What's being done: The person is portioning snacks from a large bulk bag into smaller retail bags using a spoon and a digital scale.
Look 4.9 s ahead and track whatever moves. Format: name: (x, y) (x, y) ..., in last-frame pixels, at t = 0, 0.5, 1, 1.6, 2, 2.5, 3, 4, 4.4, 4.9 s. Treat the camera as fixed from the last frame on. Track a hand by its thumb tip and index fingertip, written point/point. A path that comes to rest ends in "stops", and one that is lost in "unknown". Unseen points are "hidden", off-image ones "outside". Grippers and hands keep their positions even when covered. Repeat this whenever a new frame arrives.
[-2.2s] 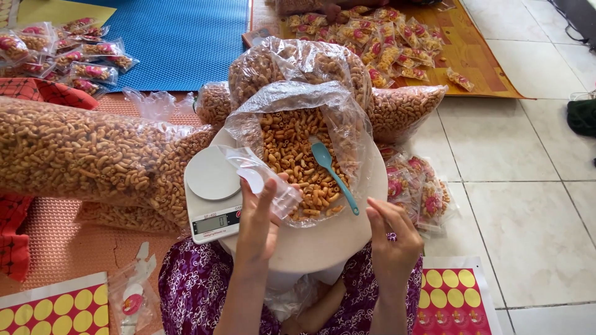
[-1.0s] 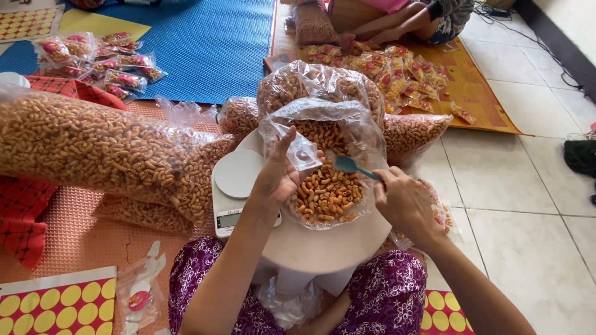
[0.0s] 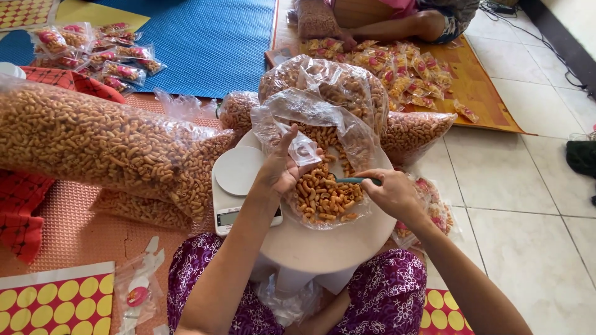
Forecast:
teal plastic spoon: (348, 181) (356, 174) (380, 151) (369, 129) (330, 129) (341, 158) (339, 165) (384, 150) (361, 140) (344, 130)
small clear pouch with pink sticker: (300, 148) (310, 144) (322, 147) (305, 136) (293, 138) (293, 138) (299, 142) (324, 143) (320, 146) (323, 150)
left hand: (293, 129)/(301, 141) (302, 122)/(307, 135) (309, 127)/(318, 132) (282, 116)/(304, 133) (269, 112)/(297, 130) (272, 114)/(296, 130) (286, 117)/(300, 130) (304, 126)/(317, 129) (307, 127)/(323, 135) (300, 117)/(321, 130)
right hand: (364, 185)/(356, 179) (376, 177)/(373, 173) (411, 154)/(405, 152) (394, 150)/(387, 142) (347, 142)/(339, 134) (359, 164)/(349, 160) (350, 168)/(344, 164) (421, 151)/(415, 147) (370, 146)/(367, 138) (379, 135)/(369, 134)

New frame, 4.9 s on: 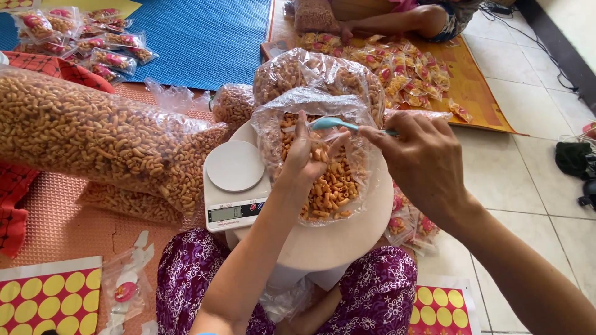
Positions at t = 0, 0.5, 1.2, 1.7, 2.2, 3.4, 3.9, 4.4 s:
teal plastic spoon: (346, 126) (363, 171) (349, 167) (373, 167) (350, 171) (381, 139) (359, 125) (354, 128)
small clear pouch with pink sticker: (321, 146) (323, 146) (322, 141) (317, 141) (311, 141) (326, 139) (328, 137) (325, 132)
left hand: (299, 112)/(320, 126) (302, 115)/(327, 130) (305, 112)/(309, 132) (298, 115)/(308, 130) (296, 118)/(308, 130) (311, 122)/(325, 122) (316, 119)/(321, 113) (304, 112)/(328, 122)
right hand: (380, 132)/(370, 131) (379, 176)/(377, 172) (364, 175)/(362, 171) (383, 176)/(382, 169) (361, 175)/(358, 167) (404, 136)/(403, 136) (371, 120)/(369, 118) (380, 128)/(375, 127)

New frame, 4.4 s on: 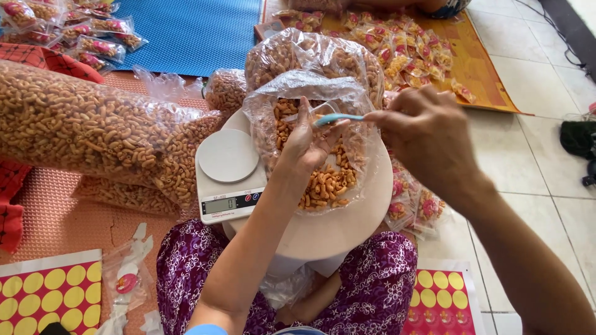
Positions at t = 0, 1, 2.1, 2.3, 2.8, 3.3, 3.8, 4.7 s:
teal plastic spoon: (346, 117) (365, 132) (347, 164) stops
small clear pouch with pink sticker: (321, 123) (325, 132) (329, 157) (332, 152) (334, 161) (322, 157) (328, 164) (323, 152)
left hand: (299, 102)/(324, 112) (306, 110)/(328, 118) (325, 181)/(312, 156) (326, 179)/(324, 177) (333, 182)/(333, 188) (325, 178)/(327, 188) (328, 181)/(328, 193) (321, 187)/(315, 170)
right hand: (376, 117)/(371, 115) (385, 149)/(383, 142) (340, 180)/(353, 170) (339, 182)/(354, 168) (342, 186)/(360, 164) (335, 188)/(330, 203) (336, 188)/(328, 203) (339, 189)/(333, 199)

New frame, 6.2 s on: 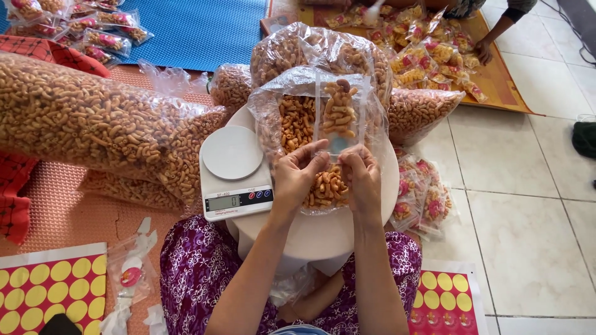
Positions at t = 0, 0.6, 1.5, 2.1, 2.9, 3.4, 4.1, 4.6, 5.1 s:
small clear pouch with pink sticker: (340, 114) (351, 113) (351, 118) (347, 126) (345, 137) (346, 139) (306, 159) (236, 158) (240, 148)
left hand: (327, 154)/(323, 141) (336, 154)/(325, 129) (332, 161)/(325, 150) (330, 166)/(332, 176) (322, 175)/(321, 191) (318, 178)/(321, 196) (313, 177)/(278, 142) (219, 150)/(202, 129) (228, 136)/(202, 106)
right hand: (344, 155)/(344, 160) (343, 155)/(341, 160) (345, 163)/(345, 164) (342, 170)/(340, 173) (346, 184)/(338, 193) (354, 181)/(340, 188) (331, 200)/(333, 187) (376, 195)/(378, 186) (397, 208)/(399, 200)

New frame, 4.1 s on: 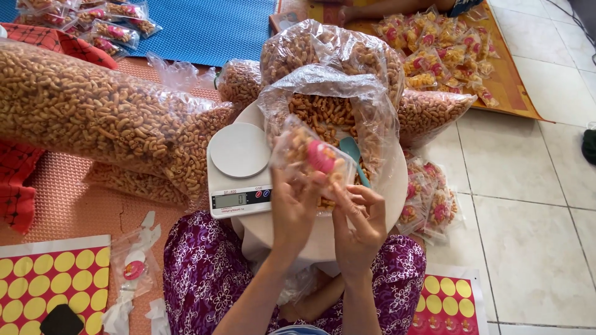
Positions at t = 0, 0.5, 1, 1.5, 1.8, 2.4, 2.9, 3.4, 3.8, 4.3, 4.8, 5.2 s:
small clear pouch with pink sticker: (313, 157) (241, 154) (244, 144) (245, 151) (245, 151) (245, 151) (238, 153) (289, 172) (421, 191) (423, 178) hidden hidden
small clear pouch with pink sticker: hidden hidden hidden hidden hidden hidden hidden hidden (348, 284) (349, 278) (379, 153) (354, 151)
left hand: (320, 175)/(284, 139) (224, 146)/(207, 125) (233, 132)/(207, 101) (322, 305)/(336, 307) (310, 278)/(316, 268) (308, 272)/(306, 254) (310, 279)/(315, 276) (312, 303)/(310, 300) (348, 286)/(359, 267) (353, 261)/(358, 239) (384, 227)/(368, 197) (350, 186)/(349, 181)
right hand: (336, 199)/(338, 185) (382, 195)/(383, 186) (402, 208)/(404, 200) (315, 289)/(312, 278) (319, 284)/(313, 275) (291, 218)/(285, 204) (252, 177)/(269, 166) (318, 197)/(321, 171) (438, 214)/(432, 205) (423, 228)/(413, 219) (387, 200)/(394, 195) (342, 190)/(343, 174)

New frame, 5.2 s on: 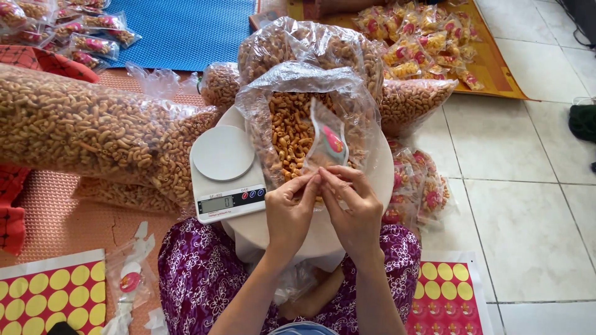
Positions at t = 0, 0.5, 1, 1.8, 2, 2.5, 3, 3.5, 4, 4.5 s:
small clear pouch with pink sticker: (328, 144) (316, 152) (320, 152) (315, 158) (321, 154) (305, 170) (313, 176) (313, 175) (294, 164) (297, 161)
left hand: (326, 180)/(325, 176) (331, 182)/(328, 185) (331, 183)/(328, 187) (331, 170)/(300, 152) (311, 162)/(300, 151) (293, 152)/(327, 154) (293, 151)/(328, 150) (288, 144)/(308, 142) (299, 152)/(316, 146) (307, 157)/(333, 147)
right hand: (319, 184)/(318, 168) (327, 191)/(330, 174) (342, 175)/(339, 164) (338, 179)/(335, 175) (345, 180)/(350, 170) (312, 190)/(331, 169) (322, 186)/(325, 197) (322, 182)/(322, 183) (322, 185)/(329, 195) (315, 202)/(299, 178)

